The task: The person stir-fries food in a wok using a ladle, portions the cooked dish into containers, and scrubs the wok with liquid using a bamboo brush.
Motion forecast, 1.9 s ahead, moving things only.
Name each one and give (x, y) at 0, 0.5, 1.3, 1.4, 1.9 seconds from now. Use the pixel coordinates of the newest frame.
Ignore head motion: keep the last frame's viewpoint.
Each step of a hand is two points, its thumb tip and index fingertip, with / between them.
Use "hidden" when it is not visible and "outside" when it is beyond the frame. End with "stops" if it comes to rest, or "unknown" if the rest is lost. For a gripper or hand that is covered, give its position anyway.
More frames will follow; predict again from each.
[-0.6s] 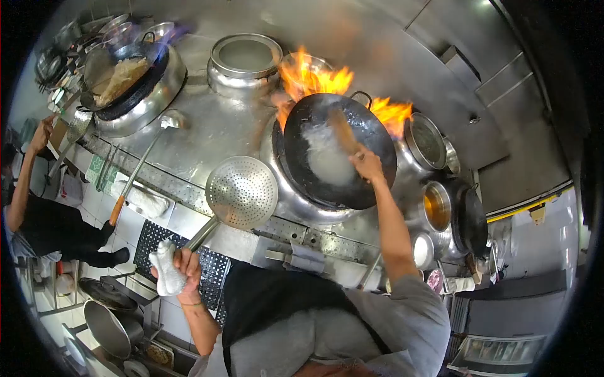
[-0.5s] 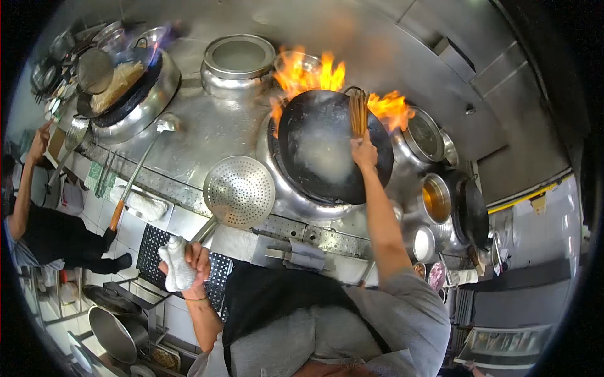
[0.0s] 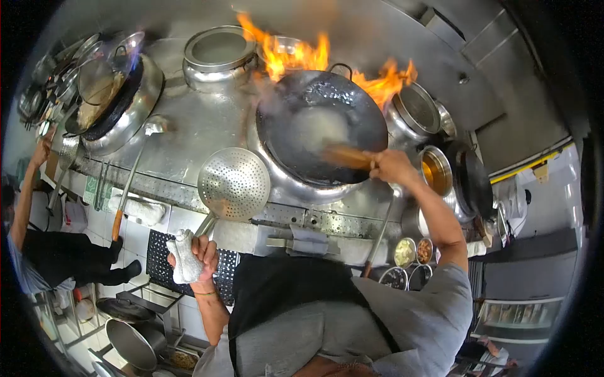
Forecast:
bamboo wok brush: (351, 157) (319, 158) (353, 130) (371, 125) (368, 123)
white folded cloth: (185, 257) (197, 260) (208, 254) (209, 256) (273, 215)
left hand: (167, 256)/(194, 253) (178, 257)/(208, 253) (186, 247)/(222, 233) (187, 250)/(223, 237) (275, 204)/(282, 201)
right hand: (368, 175)/(360, 153) (354, 175)/(346, 153) (365, 148)/(371, 138) (366, 152)/(377, 140) (371, 144)/(379, 133)

